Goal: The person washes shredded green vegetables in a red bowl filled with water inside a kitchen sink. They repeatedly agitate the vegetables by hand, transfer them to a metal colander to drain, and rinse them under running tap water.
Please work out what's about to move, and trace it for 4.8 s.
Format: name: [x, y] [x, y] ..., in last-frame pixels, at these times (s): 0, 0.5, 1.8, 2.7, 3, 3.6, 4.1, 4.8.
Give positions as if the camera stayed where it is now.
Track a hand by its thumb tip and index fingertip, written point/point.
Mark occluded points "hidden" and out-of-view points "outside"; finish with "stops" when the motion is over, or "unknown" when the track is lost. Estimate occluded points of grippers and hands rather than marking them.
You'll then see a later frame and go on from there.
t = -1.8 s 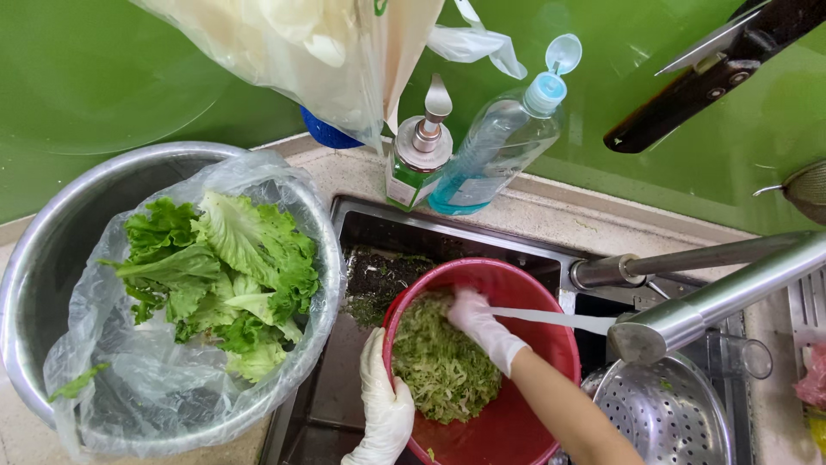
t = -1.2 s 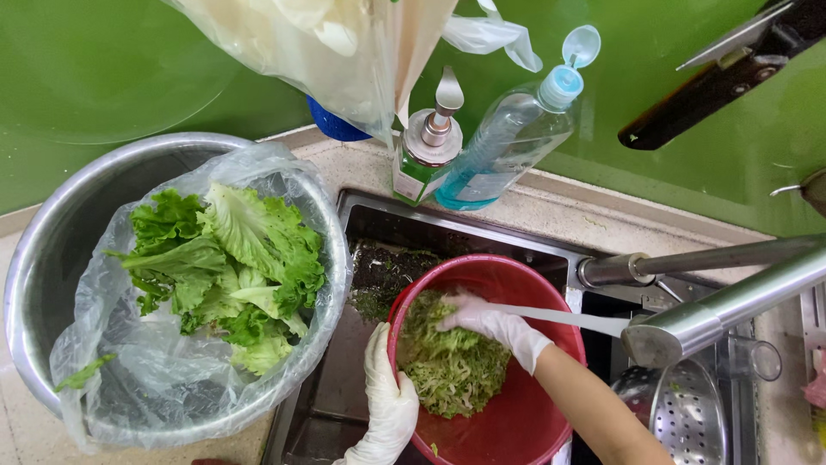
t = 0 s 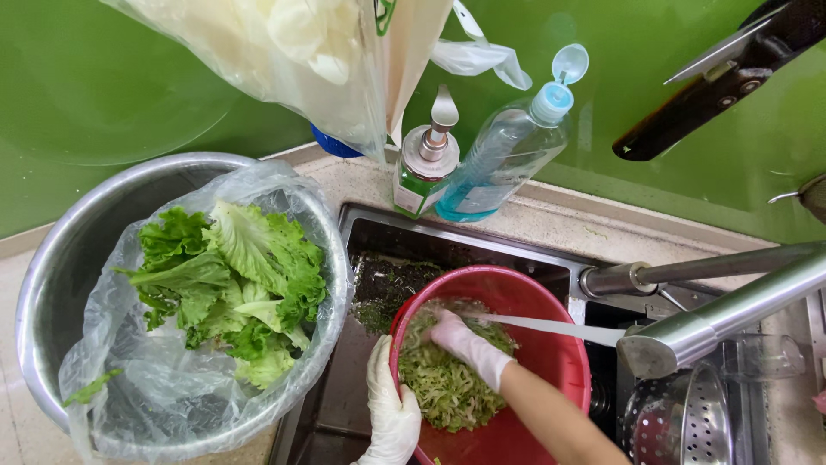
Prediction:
metal colander: [679, 418] [679, 418] [679, 418] outside [629, 450] [655, 426] stops
shredded green vegetables: [454, 369] [456, 367] [462, 366] outside outside [480, 395] [455, 363] [457, 367]
left hand: [401, 389]/[385, 338] [402, 390]/[385, 339] [402, 389]/[386, 341] outside outside [452, 373]/[469, 345] [427, 363]/[441, 331] [444, 330]/[433, 308]
right hand: [424, 337]/[432, 311] [414, 341]/[441, 312] [470, 346]/[466, 304] outside outside/[724, 458] [530, 383]/[522, 360] [419, 340]/[424, 326] [453, 341]/[463, 325]

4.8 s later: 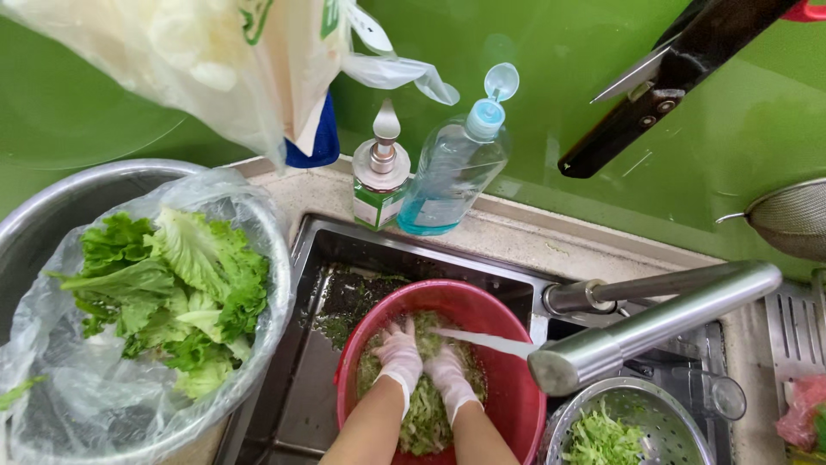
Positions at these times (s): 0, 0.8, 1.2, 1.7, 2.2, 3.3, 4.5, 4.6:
shredded green vegetables: [423, 382] [437, 377] [418, 382] [436, 378] [421, 387] [542, 395] [433, 416] [433, 416]
left hand: [411, 345]/[402, 321] [432, 373]/[425, 335] [421, 356]/[402, 336] [448, 358]/[439, 329] [418, 367]/[407, 318] [556, 434]/[550, 393] [504, 418]/[514, 403] [463, 373]/[470, 357]
right hand: [421, 356]/[433, 339] [453, 356]/[445, 330] [424, 360]/[431, 346] [453, 338]/[445, 325] [427, 356]/[429, 349] [587, 411]/[556, 402] [554, 449]/[542, 418] [487, 403]/[482, 373]

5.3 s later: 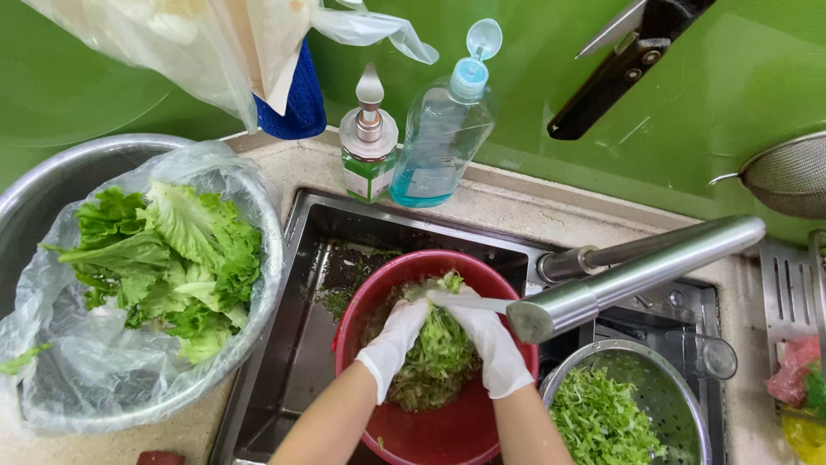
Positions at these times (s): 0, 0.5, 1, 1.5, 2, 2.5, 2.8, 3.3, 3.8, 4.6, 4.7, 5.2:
shredded green vegetables: [436, 338] [423, 355] [429, 343] [426, 360] [430, 344] [421, 368] [429, 357] [423, 365] [423, 362] [432, 376] stops
metal faucet lever: [640, 307] [640, 307] [640, 307] [640, 307] [640, 307] [640, 307] [640, 307] [640, 307] [640, 307] [640, 307] [640, 307] [627, 291]
left hand: [432, 307]/[421, 310] [418, 380]/[410, 340] [434, 325]/[423, 321] [430, 385]/[442, 343] [437, 348]/[441, 338] [409, 370]/[408, 366] [433, 344]/[427, 334] [414, 347]/[404, 305] [427, 340]/[409, 326] [441, 334]/[437, 326] [447, 318]/[446, 318] [493, 319]/[486, 313]
right hand: [433, 298]/[442, 292] [430, 341]/[438, 315] [448, 300]/[437, 293] [453, 343]/[444, 317] [468, 344]/[470, 328] [432, 355]/[445, 339] [434, 345]/[437, 328] [439, 333]/[445, 308] [456, 329]/[435, 313] [449, 286]/[423, 297] [450, 313]/[432, 304] [617, 308]/[621, 310]

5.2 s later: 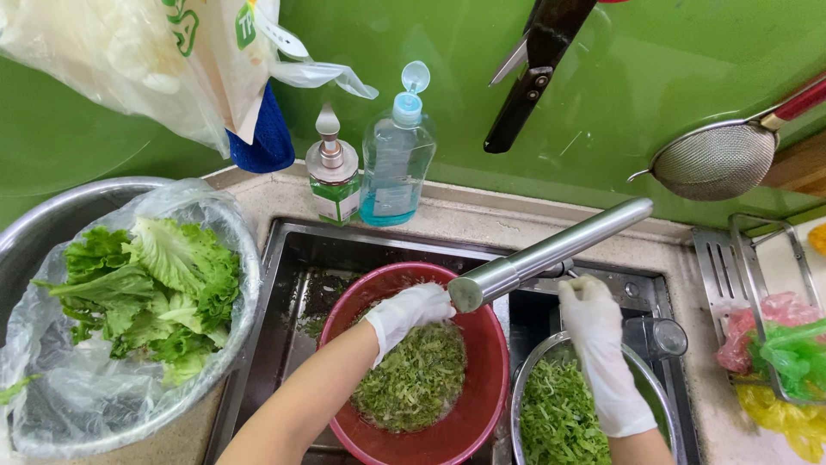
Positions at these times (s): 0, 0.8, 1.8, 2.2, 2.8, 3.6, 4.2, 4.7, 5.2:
shredded green vegetables: [408, 372] [403, 366] [435, 341] [638, 411] outside [405, 374] [408, 341] [403, 368] [409, 368]
left hand: [457, 314]/[451, 310] [396, 360]/[379, 332] [423, 334]/[428, 321] [615, 390]/[614, 369] [600, 408]/[619, 403] [386, 349]/[370, 352] [396, 306]/[397, 304] [396, 348]/[369, 345] [391, 330]/[391, 343]
right hand: [560, 287]/[566, 290] [401, 366]/[416, 326] [439, 319]/[429, 313] [654, 391]/[631, 376] [682, 459]/[684, 446] [397, 345]/[410, 334] [407, 306]/[402, 303] [401, 347]/[422, 339] [427, 349]/[417, 331]

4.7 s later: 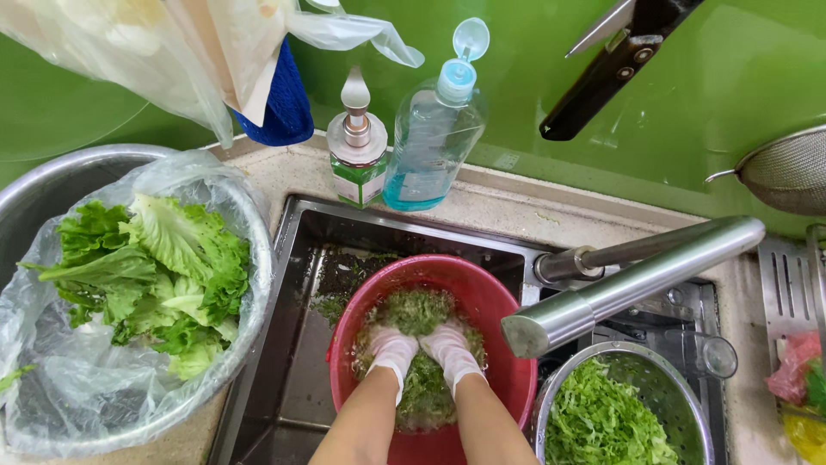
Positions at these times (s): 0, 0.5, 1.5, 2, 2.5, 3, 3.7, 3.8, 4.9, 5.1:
shredded green vegetables: [419, 358] [425, 356] [638, 453] outside outside outside [417, 371] [418, 362] outside outside
left hand: [414, 335]/[386, 328] [410, 316]/[409, 328] [604, 417]/[623, 400] outside/[643, 444] outside [470, 374]/[463, 367] [402, 349]/[394, 358] [398, 346]/[396, 354] outside/[699, 451] outside/[670, 450]
right hand: [420, 337]/[442, 329] [446, 339]/[437, 319] [647, 412]/[624, 385] outside outside [545, 415]/[531, 394] [434, 373]/[433, 358] [446, 374]/[431, 361] outside outside

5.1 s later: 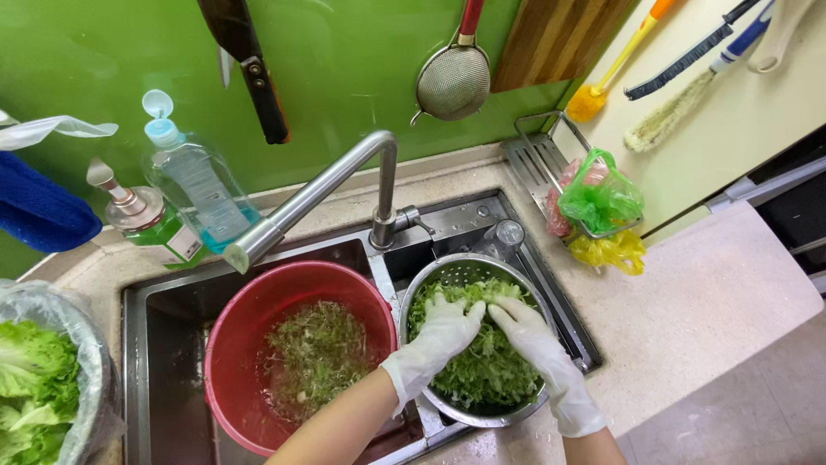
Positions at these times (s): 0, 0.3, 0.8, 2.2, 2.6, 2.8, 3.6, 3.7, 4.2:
shredded green vegetables: [478, 340] [482, 334] [467, 351] [343, 379] [288, 328] [317, 298] [484, 327] [486, 329] [469, 349]
left hand: [482, 305]/[466, 299] [476, 308]/[469, 304] [456, 297]/[464, 288] [323, 363]/[331, 370] [287, 330]/[293, 324] [315, 310]/[321, 299] [497, 331]/[474, 304] [499, 321]/[482, 312] [476, 300]/[481, 303]
right hand: [492, 312]/[493, 301] [509, 310]/[503, 288] [510, 291]/[512, 277] [320, 358]/[331, 363] [286, 315]/[292, 315] [318, 294]/[318, 293] [510, 313]/[510, 300] [515, 311]/[514, 297] [520, 302]/[519, 288]

